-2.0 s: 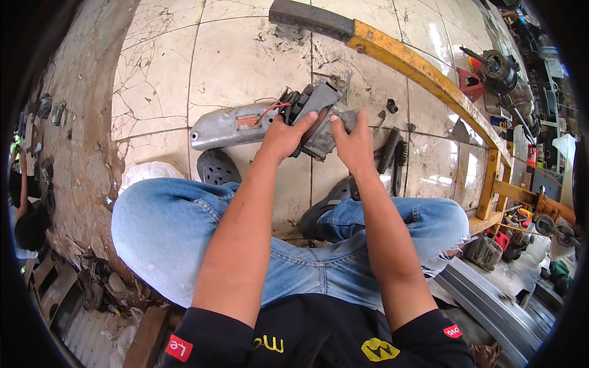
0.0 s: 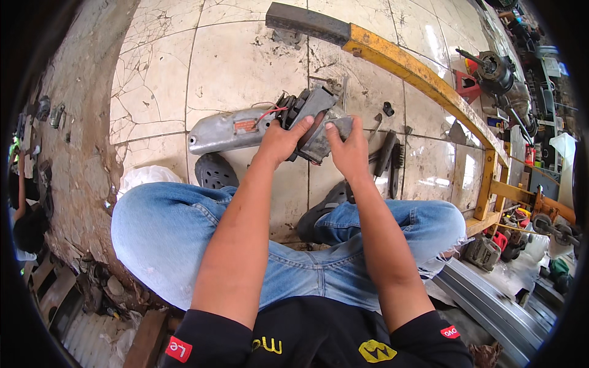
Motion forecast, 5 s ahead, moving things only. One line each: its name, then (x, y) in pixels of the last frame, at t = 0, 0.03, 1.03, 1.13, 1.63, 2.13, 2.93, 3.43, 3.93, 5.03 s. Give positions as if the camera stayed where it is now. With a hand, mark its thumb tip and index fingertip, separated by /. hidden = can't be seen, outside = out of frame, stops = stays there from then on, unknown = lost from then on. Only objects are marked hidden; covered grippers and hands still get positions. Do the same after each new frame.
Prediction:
wide putty knife: (341, 128) (345, 126) (348, 116) (348, 115) (348, 118) (350, 116) (351, 116) (343, 121) (354, 118) (350, 116)
left hand: (311, 118)/(287, 124) (311, 118)/(287, 124) (298, 104)/(280, 123) stops
right hand: (330, 125)/(346, 118) (332, 124)/(348, 117) (333, 114)/(351, 113) (333, 112)/(351, 111) (333, 114)/(350, 114) (335, 111)/(353, 113) (334, 113)/(353, 113) (331, 119)/(349, 117) (338, 114)/(355, 112) (334, 113)/(351, 111)

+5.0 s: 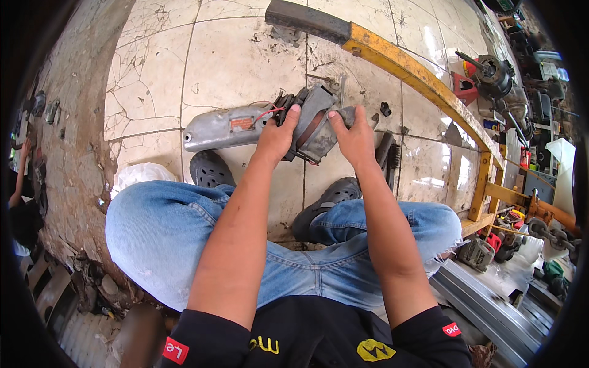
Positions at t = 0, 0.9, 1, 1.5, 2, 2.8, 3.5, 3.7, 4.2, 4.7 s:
wide putty knife: (346, 117) (340, 119) (345, 118) (347, 120) (345, 120) (342, 121) (331, 132) (340, 125) (343, 112) (336, 109)
right hand: (330, 113)/(348, 111) (328, 118)/(346, 115) (330, 115)/(347, 112) (332, 114)/(349, 114) (329, 116)/(346, 113) (329, 117)/(348, 111) (320, 129)/(340, 121) (324, 126)/(343, 118) (333, 110)/(351, 104) (332, 110)/(351, 98)

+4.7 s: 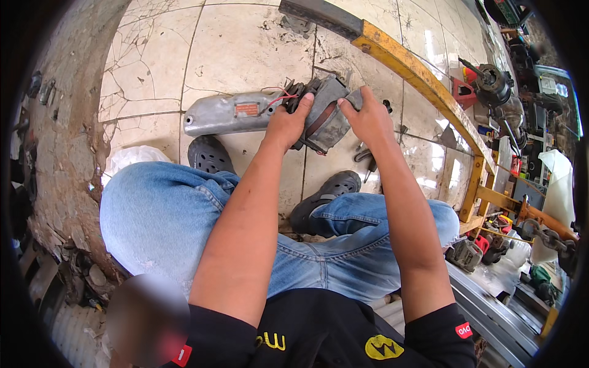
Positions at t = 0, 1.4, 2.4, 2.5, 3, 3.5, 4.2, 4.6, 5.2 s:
grey metal alternator: (321, 112) (322, 112) (321, 114) (318, 114) (308, 116) (304, 120) (319, 114) (317, 113) (310, 113)
wide putty knife: (353, 100) (346, 108) (375, 115) (377, 122) (323, 164) stops
thin metal scraper: hidden hidden hidden hidden (371, 128) (368, 122) (393, 96) (372, 106) (383, 107)
left hand: (310, 96)/(290, 110) (310, 96)/(289, 111) (307, 96)/(287, 110) (305, 95)/(284, 109) (287, 97)/(278, 113) (284, 101)/(274, 115) (302, 99)/(286, 111) (300, 100)/(288, 111) (289, 100)/(284, 107)
right hand: (342, 102)/(361, 93) (334, 110)/(352, 102) (370, 110)/(377, 112) (378, 116)/(381, 120) (352, 139)/(358, 143) (361, 130)/(365, 131) (364, 101)/(364, 98) (350, 110)/(350, 106) (357, 115)/(357, 113)

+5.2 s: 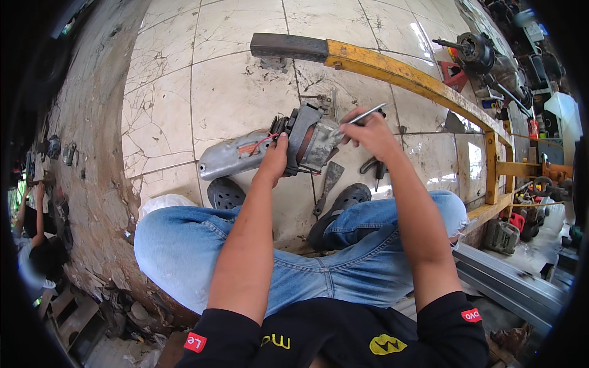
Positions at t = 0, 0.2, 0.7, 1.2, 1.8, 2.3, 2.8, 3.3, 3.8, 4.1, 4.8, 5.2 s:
grey metal alternator: (306, 139) (314, 139) (308, 140) (308, 139) (310, 139) (310, 139) (310, 140) (309, 140) (310, 138) (307, 139) (311, 139) (319, 137)
thin metal scraper: (362, 117) (362, 108) (365, 107) (345, 117) (373, 119) (347, 133) (351, 149) (370, 134) (357, 126) (357, 121) (342, 159) (346, 162)
folded reddish-brown sandpaper: (332, 154) (332, 154) (332, 154) (332, 154) (332, 154) (332, 154) (332, 154) (332, 154) (332, 154) (332, 154) (332, 154) (352, 150)
left hand: (283, 133)/(284, 140) (284, 133)/(287, 142) (277, 133)/(286, 141) (279, 134)/(286, 142) (279, 135)/(286, 143) (279, 134)/(287, 143) (277, 135)/(286, 139) (283, 133)/(286, 138) (284, 133)/(287, 137) (282, 135)/(284, 139) (277, 142)/(281, 149) (277, 144)/(278, 148)
right hand: (339, 132)/(340, 129) (340, 123)/(341, 121) (341, 118)/(341, 116) (335, 120)/(335, 119) (348, 125)/(349, 123) (334, 139)/(333, 136) (337, 160)/(339, 156) (348, 143)/(348, 139) (343, 132)/(343, 131) (348, 123)/(347, 125) (335, 159)/(343, 159) (339, 149)/(344, 152)

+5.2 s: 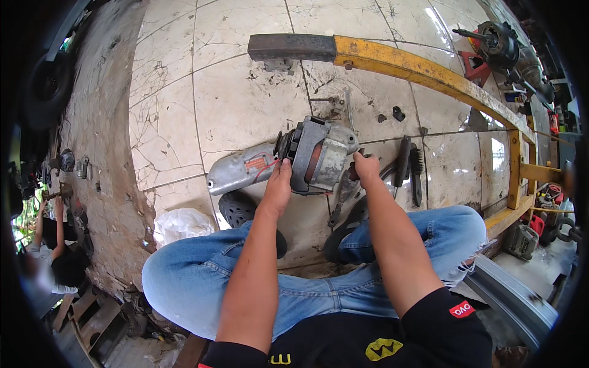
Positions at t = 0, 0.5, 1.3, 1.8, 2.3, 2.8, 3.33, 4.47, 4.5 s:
grey metal alternator: (317, 155) (304, 160) (304, 183) (304, 183) (304, 183) (301, 178) (293, 167) (298, 173) (298, 172)
thin metal scraper: (352, 170) (355, 186) stops
folded reddish-brown sandpaper: (357, 160) (343, 185) (350, 270) (334, 266) (328, 221) (333, 197) (288, 194) (295, 198) (296, 197)
left hand: (275, 162)/(279, 163) (285, 151)/(287, 151) (319, 155)/(311, 156) (317, 177)/(313, 173) (310, 166)/(310, 163) (281, 145)/(268, 130) (297, 157)/(277, 138) (295, 166)/(274, 146) (295, 166)/(274, 147)
right hand: (346, 153)/(352, 156) (369, 132)/(365, 124) (359, 157)/(363, 138) (338, 167)/(336, 158) (329, 184)/(328, 163) (336, 169)/(338, 148) (318, 163)/(323, 141) (316, 173)/(317, 150) (315, 172)/(317, 149)

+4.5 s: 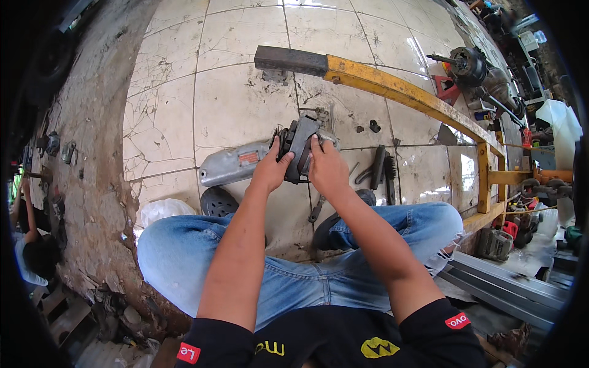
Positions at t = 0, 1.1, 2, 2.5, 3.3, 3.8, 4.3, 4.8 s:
folded reddish-brown sandpaper: (310, 153) (308, 154) (306, 153) (304, 158) (308, 155) (340, 131) (308, 152) (313, 150)
left hand: (292, 156)/(273, 139) (295, 140)/(287, 130) stops
right hand: (310, 160)/(313, 141) (310, 169)/(319, 142) (310, 166)/(318, 139) (304, 176)/(314, 149) (310, 171)/(319, 144) (335, 143)/(339, 136) (304, 171)/(320, 140) (313, 177)/(323, 136)

